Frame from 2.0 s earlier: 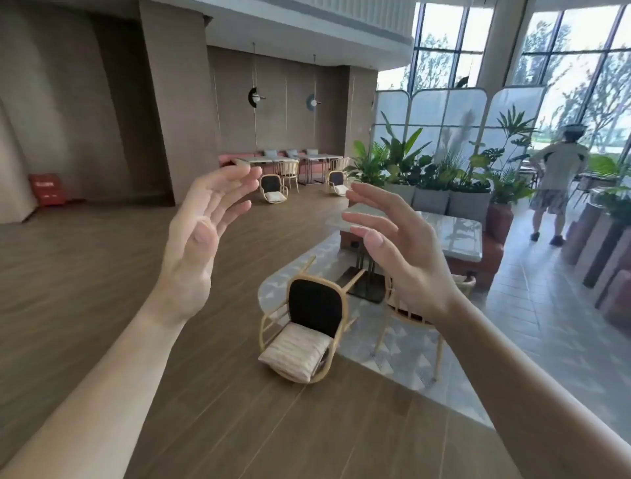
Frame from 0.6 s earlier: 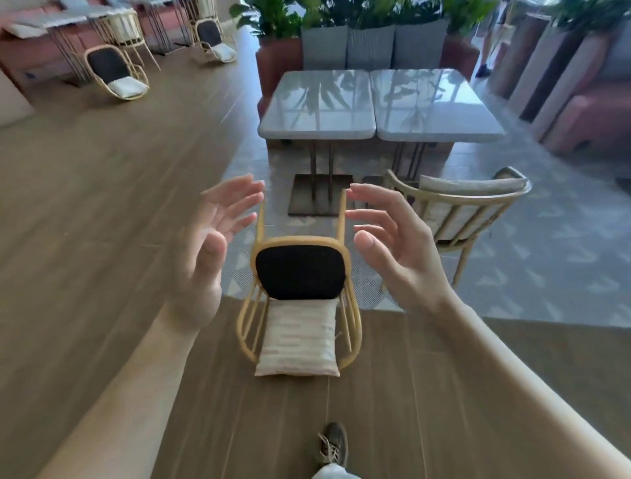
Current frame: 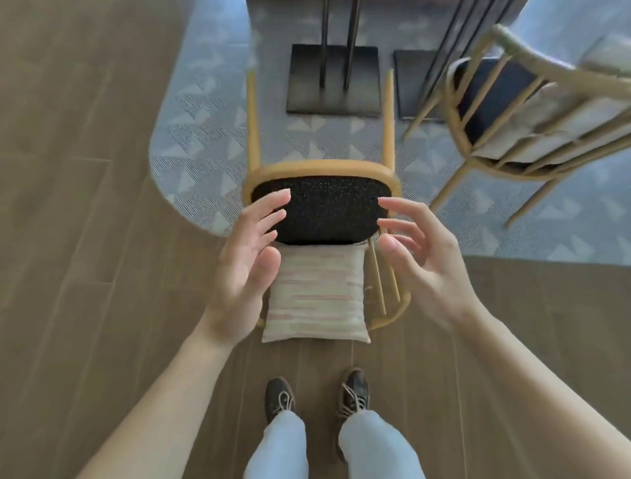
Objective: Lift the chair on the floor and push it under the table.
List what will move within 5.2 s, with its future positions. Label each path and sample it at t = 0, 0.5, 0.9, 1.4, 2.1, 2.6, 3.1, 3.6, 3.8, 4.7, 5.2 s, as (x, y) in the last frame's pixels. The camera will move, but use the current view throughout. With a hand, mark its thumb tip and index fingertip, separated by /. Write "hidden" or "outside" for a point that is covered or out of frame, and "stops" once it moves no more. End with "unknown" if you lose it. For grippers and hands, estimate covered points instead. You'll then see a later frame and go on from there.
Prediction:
wooden armchair with dark seat and striped cushion: (320, 240) (320, 240) (318, 245) (322, 206) (327, 65) (334, 53) (336, 1) (336, 28) (338, 26) (325, 29) (324, 10)
left hand: (278, 231)/(291, 186) (308, 286)/(298, 266) (293, 299)/(280, 277) (288, 263)/(278, 246) (290, 56)/(278, 66) (296, 32)/(277, 55) (334, 39)/(331, 39) (318, 73)/(325, 68) (331, 72)/(323, 72) (308, 77)/(299, 71) (303, 54)/(291, 54)
right hand: (379, 234)/(377, 202) (339, 291)/(350, 268) (336, 298)/(354, 273) (353, 262)/(367, 238) (360, 58)/(376, 80) (370, 34)/(377, 62) (351, 53)/(363, 55) (344, 76)/(351, 78) (343, 76)/(347, 78) (327, 82)/(332, 84) (321, 54)/(327, 59)

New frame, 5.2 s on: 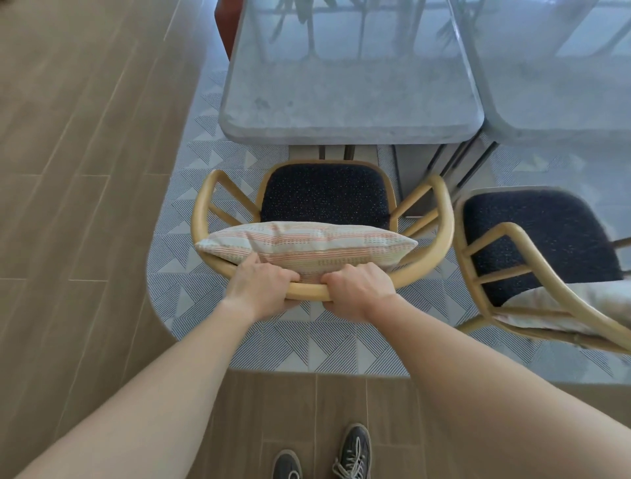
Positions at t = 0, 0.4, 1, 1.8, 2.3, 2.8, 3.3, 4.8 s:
wooden armchair with dark seat and striped cushion: (323, 224) (322, 220) (329, 262) (360, 279) (362, 279) (375, 296) hidden hidden
left hand: (302, 291)/(288, 289) (306, 297)/(291, 289) (306, 351)/(301, 338) (340, 371)/(335, 359) (349, 372)/(339, 360) (378, 384)/(355, 360) unknown
right hand: (322, 293)/(329, 289) (327, 298)/(337, 290) (350, 351)/(353, 345) (387, 373)/(392, 368) (391, 376)/(396, 366) (386, 384)/(396, 363) unknown

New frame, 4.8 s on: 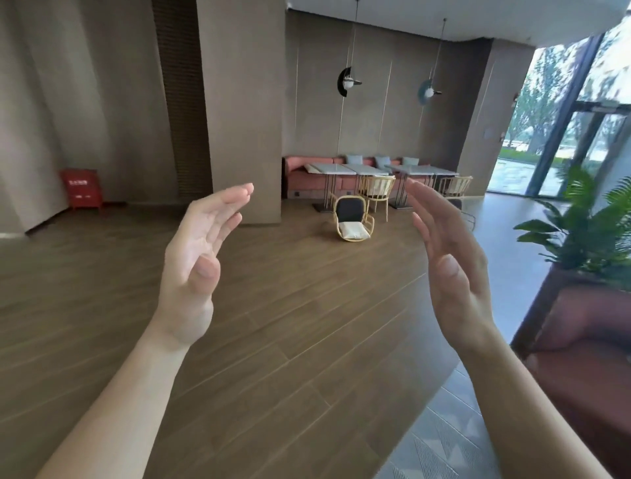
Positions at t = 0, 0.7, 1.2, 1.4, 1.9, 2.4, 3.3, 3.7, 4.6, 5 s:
left hand: (211, 243)/(249, 188) (310, 147)/(318, 138) (344, 138)/(345, 133) (349, 143)/(350, 138) (367, 138)/(368, 136) (380, 137)/(379, 135) unknown
right hand: (435, 238)/(409, 185) (365, 152)/(369, 141) (376, 141)/(376, 135) (375, 142)/(376, 137) (385, 140)/(387, 136) (396, 137)/(395, 135) unknown

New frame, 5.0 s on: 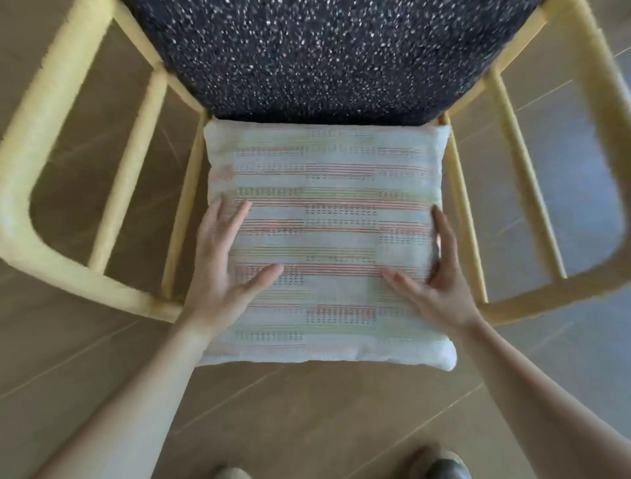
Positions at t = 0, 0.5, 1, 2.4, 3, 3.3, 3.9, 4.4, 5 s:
wooden armchair with dark seat and striped cushion: (325, 126) (325, 76) hidden hidden hidden hidden hidden hidden hidden
left hand: (283, 265)/(252, 199) (248, 237)/(189, 166) unknown
right hand: (380, 271)/(425, 208) (411, 246)/(444, 182) unknown

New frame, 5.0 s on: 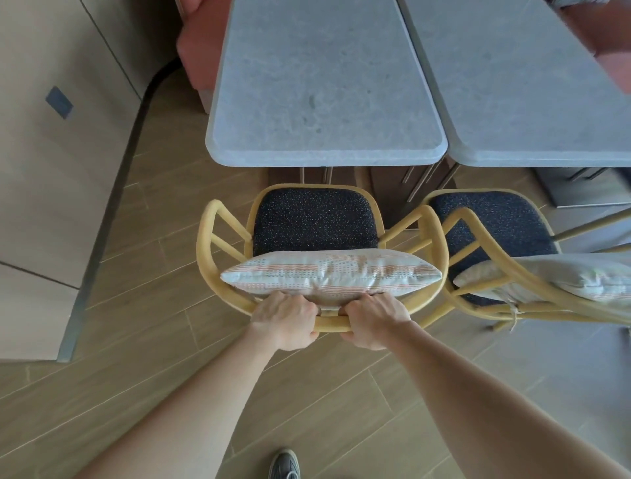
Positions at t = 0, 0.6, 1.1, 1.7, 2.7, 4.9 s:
wooden armchair with dark seat and striped cushion: (320, 252) (329, 250) (331, 263) (343, 261) (349, 262) hidden
left hand: (316, 321)/(305, 314) (324, 324)/(312, 317) (323, 343)/(313, 335) (339, 337)/(328, 331) (346, 337)/(335, 330) unknown
right hand: (337, 323)/(342, 321) (342, 323)/(348, 319) (352, 344)/(355, 338) (362, 338)/(368, 334) (368, 337)/(375, 335) unknown

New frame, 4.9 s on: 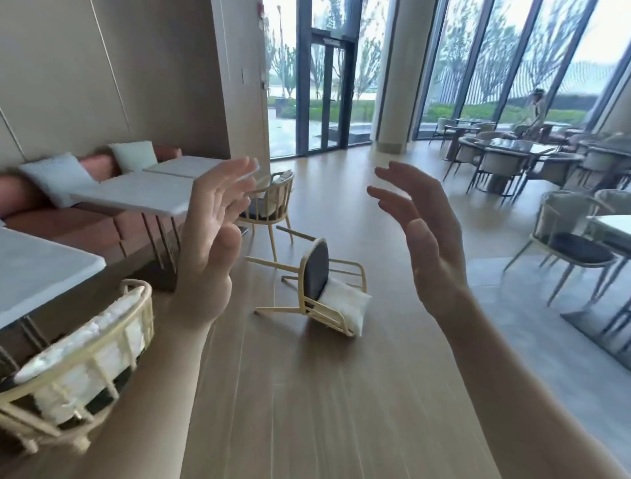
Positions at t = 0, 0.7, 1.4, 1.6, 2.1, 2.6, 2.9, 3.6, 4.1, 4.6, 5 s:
wooden armchair with dark seat and striped cushion: (321, 289) (321, 289) (321, 289) (321, 289) (321, 289) (321, 289) (321, 289) (321, 294) (322, 277) (300, 238) (283, 227)
left hand: (220, 209)/(238, 157) (429, 153)/(415, 136) (469, 128)/(453, 116) (456, 125)/(439, 116) (405, 131)/(390, 126) (362, 190)/(349, 192) (346, 243)/(335, 249) (337, 306)/(327, 318) (339, 290)/(339, 295) (307, 242)/(303, 251) (285, 228)/(285, 238)
right hand: (393, 211)/(381, 175) (499, 144)/(477, 137) (500, 120)/(480, 115) (473, 120)/(454, 116) (412, 127)/(397, 126) (361, 191)/(350, 195) (345, 248)/(338, 251) (343, 290)/(340, 291) (345, 272)/(343, 277) (319, 231)/(320, 238) (299, 217)/(303, 225)

